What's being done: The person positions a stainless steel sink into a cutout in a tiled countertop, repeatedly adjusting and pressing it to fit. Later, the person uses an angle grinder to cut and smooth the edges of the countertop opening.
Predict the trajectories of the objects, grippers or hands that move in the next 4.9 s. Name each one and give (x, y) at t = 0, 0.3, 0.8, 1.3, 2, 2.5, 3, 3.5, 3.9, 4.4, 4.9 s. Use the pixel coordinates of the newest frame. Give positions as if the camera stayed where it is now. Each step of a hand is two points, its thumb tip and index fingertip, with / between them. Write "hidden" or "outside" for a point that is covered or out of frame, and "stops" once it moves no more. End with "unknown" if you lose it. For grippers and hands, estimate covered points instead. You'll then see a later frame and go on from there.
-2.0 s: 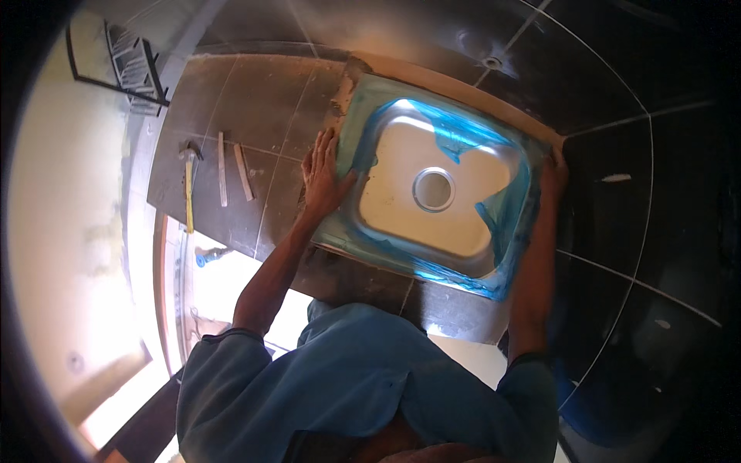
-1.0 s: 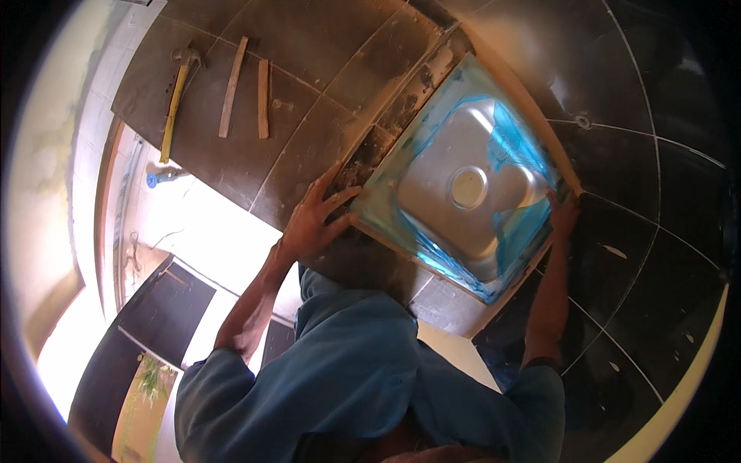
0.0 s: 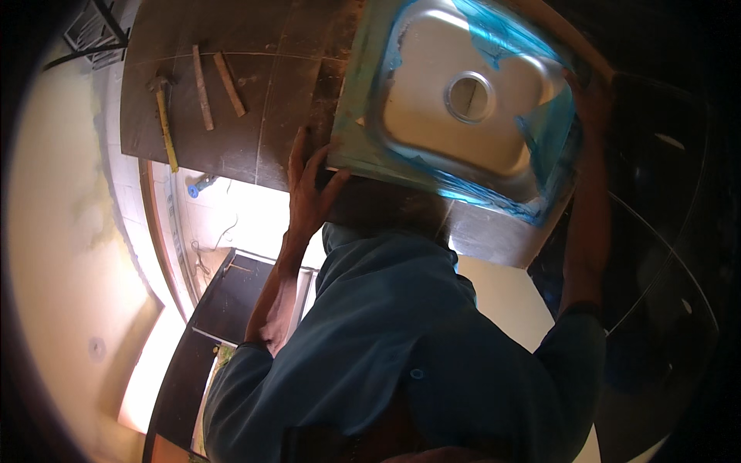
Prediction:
stainless steel sink with blue film: (469, 98) (482, 95) (480, 88) (460, 83) (457, 86) (458, 84) (463, 84) (490, 93) (481, 92) (492, 108) (427, 110)
left hand: (346, 172)/(331, 145) (352, 171)/(333, 134) (401, 39)/outside (367, 25)/outside (364, 29)/outside (368, 27)/outside (362, 25)/outside (375, 25)/outside (366, 10)/outside outside (236, 14)/(205, 0)
right hand: (567, 72)/(595, 66) (573, 77)/(604, 73) (470, 88)/(485, 87) (413, 94)/(431, 97) (413, 96)/(433, 101) (411, 97)/(431, 103) (435, 92)/(454, 87) (538, 155)/(567, 149) (527, 170)/(559, 178) (542, 201)/(569, 205) (509, 203)/(537, 197)

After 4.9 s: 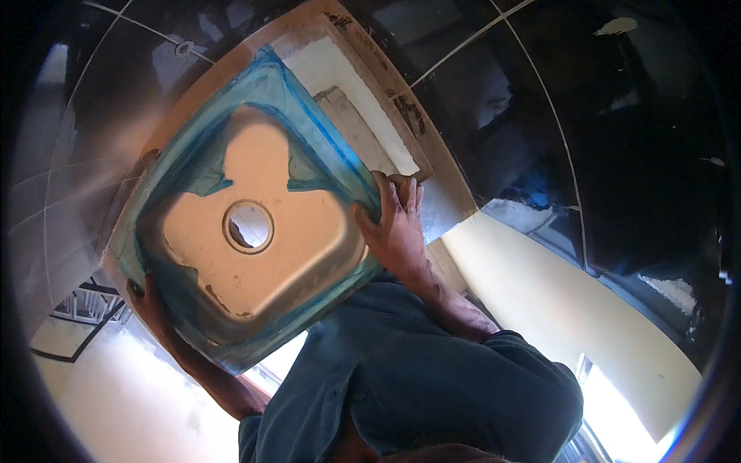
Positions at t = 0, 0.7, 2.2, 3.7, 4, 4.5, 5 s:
stainless steel sink with blue film: (248, 226) (258, 231) (254, 229) (265, 176) (265, 177) (266, 177) (261, 181)
left hand: (146, 273)/(132, 274) (156, 261)/(144, 266) (156, 265)/(144, 268) (170, 207)/(151, 214) (173, 206)/(154, 213) (175, 208)/(149, 210) (176, 210)/(146, 213)
right hand: (358, 209)/(377, 173) (389, 162)/(400, 136) (338, 203)/(353, 158) (368, 149)/(395, 111) (367, 147)/(393, 110) (393, 182)/(417, 154) (420, 205)/(434, 185)

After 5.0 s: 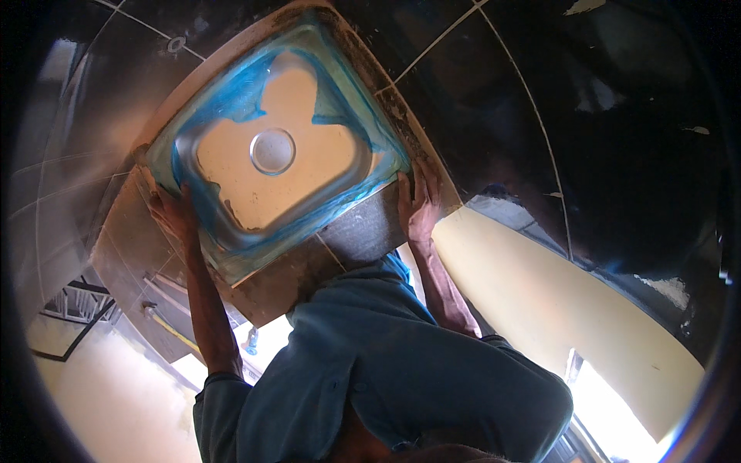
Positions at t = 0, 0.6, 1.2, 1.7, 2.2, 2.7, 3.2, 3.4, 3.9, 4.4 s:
left hand: (187, 179)/(159, 179) (186, 172)/(161, 176) (192, 174)/(164, 176) (194, 175)/(163, 173) (192, 174)/(162, 170) (192, 175)/(164, 176) (344, 123)/(311, 105) (393, 103)/(342, 91) (367, 95)/(343, 91) (207, 215)/(184, 216)
right hand: (407, 178)/(420, 161) (382, 167)/(428, 149) (373, 158)/(410, 140) (353, 105)/(378, 77) (346, 102)/(372, 76) (382, 167)/(414, 145) (384, 165)/(413, 142) (386, 166)/(413, 144) (379, 164)/(408, 140) (343, 74)/(355, 41)

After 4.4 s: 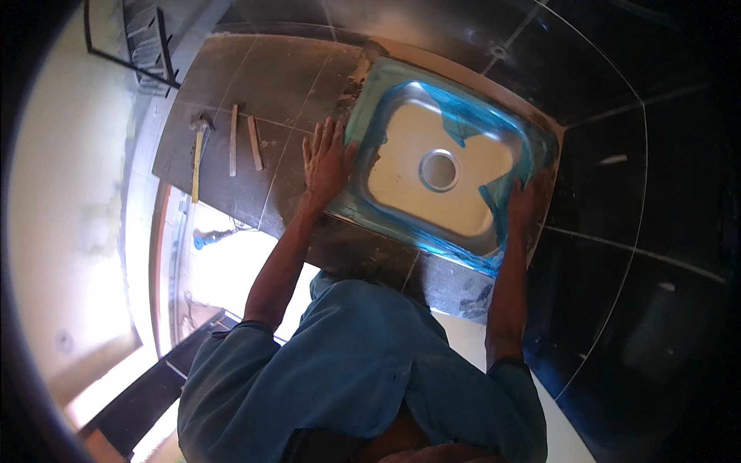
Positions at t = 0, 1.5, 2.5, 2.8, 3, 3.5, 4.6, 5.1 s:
left hand: (358, 147)/(339, 123) (334, 221)/(320, 177) (324, 204)/(313, 175) (322, 206)/(312, 177) (320, 203)/(309, 175) (446, 111)/(453, 89) (463, 112)/(459, 87) (462, 110)/(462, 83)
right hand: (519, 180)/(546, 172) (536, 193)/(555, 186) (531, 195)/(552, 185) (474, 197)/(485, 183) (395, 208)/(395, 196) (387, 217)/(393, 217) (351, 246)/(364, 225) (347, 241)/(361, 224)

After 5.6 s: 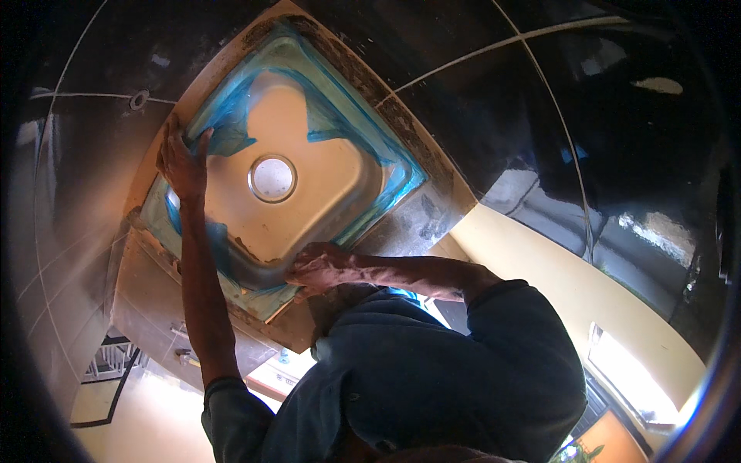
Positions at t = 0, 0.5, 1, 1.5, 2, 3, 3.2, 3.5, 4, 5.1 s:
stainless steel sink with blue film: (272, 178) (265, 185) (277, 191) (267, 200) (267, 187) (276, 209) (228, 243) (204, 297) (212, 309) (253, 233)
left hand: (208, 130)/(174, 114) (196, 154)/(176, 136) (278, 295)/(246, 288) (276, 300)/(254, 292) (280, 299)/(257, 295) (224, 326)/(221, 306) (216, 376)/(215, 348) (243, 408)/(228, 391) (254, 410)/(243, 390) (219, 346)/(218, 328)
right hand: (302, 298)/(297, 274) (306, 283)/(303, 263) (316, 275)/(305, 250) (324, 266)/(305, 245) (303, 248)/(298, 229) (281, 267)/(285, 232) (256, 303)/(254, 278) (246, 330)/(240, 319) (256, 334)/(248, 324) (267, 270)/(271, 240)

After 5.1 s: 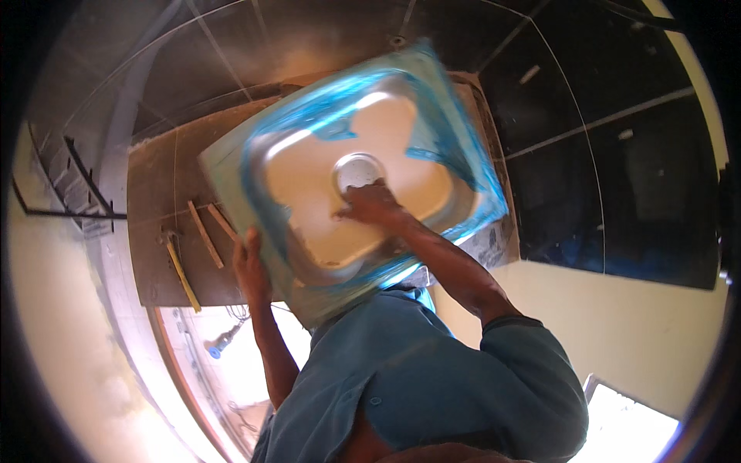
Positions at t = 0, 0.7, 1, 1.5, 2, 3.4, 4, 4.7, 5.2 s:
stainless steel sink with blue film: (358, 177) (395, 167) (393, 164) (392, 163) (391, 164) (396, 165) (408, 161) (405, 165) (401, 164)
left hand: (252, 233)/(255, 228) (321, 183)/(302, 166) (322, 181)/(305, 162) (320, 209)/(303, 188) (317, 244)/(295, 227) (311, 185)/(286, 161) (457, 116)/(447, 97) (459, 92)/(449, 79) (453, 89)/(442, 83)
right hand: (335, 218)/(349, 204) (380, 193)/(400, 187) (378, 190)/(398, 184) (379, 186)/(398, 183) (378, 184)/(397, 177) (457, 150)/(468, 134) (465, 184)/(471, 162) (470, 189)/(483, 171) (477, 228)/(489, 213)

